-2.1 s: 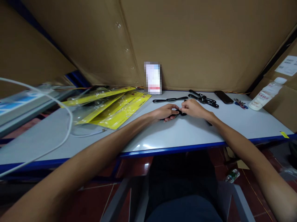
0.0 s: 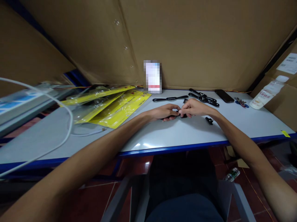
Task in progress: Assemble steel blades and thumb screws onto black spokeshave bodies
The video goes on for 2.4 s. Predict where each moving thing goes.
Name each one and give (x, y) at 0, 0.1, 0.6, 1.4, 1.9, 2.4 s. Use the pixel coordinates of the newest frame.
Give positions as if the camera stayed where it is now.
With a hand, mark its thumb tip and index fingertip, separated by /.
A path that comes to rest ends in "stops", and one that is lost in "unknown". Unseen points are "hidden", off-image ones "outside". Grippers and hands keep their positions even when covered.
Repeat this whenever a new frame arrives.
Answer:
right hand: (180, 113)/(184, 118) (182, 110)/(185, 115) (183, 111)/(186, 116) (184, 118)/(185, 113) (185, 110)/(181, 106) (185, 104)/(182, 105)

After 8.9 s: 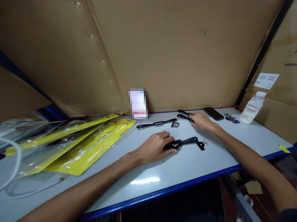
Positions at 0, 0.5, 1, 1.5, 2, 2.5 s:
black spokeshave with blade: (175, 144) (178, 150) (179, 143) (179, 141) (185, 123) (192, 122)
slotted steel blade: (175, 125) (175, 125) (175, 125) (175, 125) (175, 125) (178, 139)
silver thumb screw: (176, 145) (178, 151) (180, 144) (179, 140) hidden hidden
left hand: (178, 149)/(173, 146) (181, 157)/(177, 150) (177, 141)/(177, 134) (154, 125)/(153, 124) stops
right hand: (193, 122)/(191, 119) (196, 127)/(190, 126) (192, 121)/(191, 120) (186, 143)/(183, 138) (179, 126)/(178, 122) (181, 143)/(181, 145)

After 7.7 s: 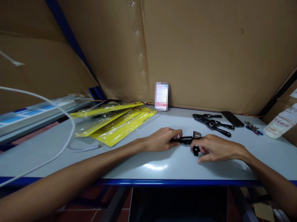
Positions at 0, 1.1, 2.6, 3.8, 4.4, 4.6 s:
black spokeshave body: (186, 140) (185, 144) (190, 147) stops
slotted steel blade: (197, 135) (197, 135) (192, 151) stops
black cap iron plate: (196, 150) hidden (212, 135) (212, 135) (212, 138) (208, 133)
left hand: (178, 144)/(179, 141) (176, 147)/(174, 145) (183, 151)/(177, 149) stops
right hand: (198, 161)/(194, 153) (197, 136)/(199, 131) (191, 143)/(190, 142) (215, 131)/(213, 132) (213, 138)/(213, 138) (209, 133)/(209, 135)

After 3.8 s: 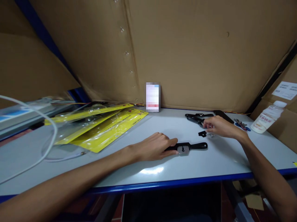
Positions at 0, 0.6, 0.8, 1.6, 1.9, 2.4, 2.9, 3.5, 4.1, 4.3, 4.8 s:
black cap iron plate: (202, 134) (204, 137) (200, 132) (184, 150) stops
silver thumb screw: (210, 135) (210, 135) (210, 135) (210, 135) (210, 135) (211, 135) (204, 125) (185, 148) (184, 147) stops
right hand: (206, 130)/(205, 131) (205, 137)/(205, 136) (201, 132)/(202, 134) (194, 126)/(193, 129) (216, 131)/(214, 132) (216, 137)/(214, 136) (208, 125)/(209, 129) (193, 145)/(194, 151) (193, 144)/(192, 149) (194, 143)/(191, 147) (196, 143)/(190, 148)

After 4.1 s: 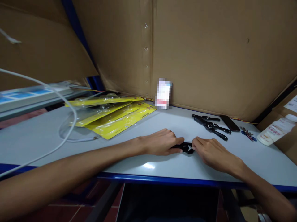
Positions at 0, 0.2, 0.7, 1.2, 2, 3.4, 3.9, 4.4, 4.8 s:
right hand: (199, 146)/(196, 150) (199, 145)/(196, 148) (201, 146)/(195, 149) (192, 147)/(191, 150) (190, 149)/(188, 152) (189, 145)/(186, 149) (189, 148)/(188, 149) (188, 146)/(190, 150) (187, 145)/(187, 148)

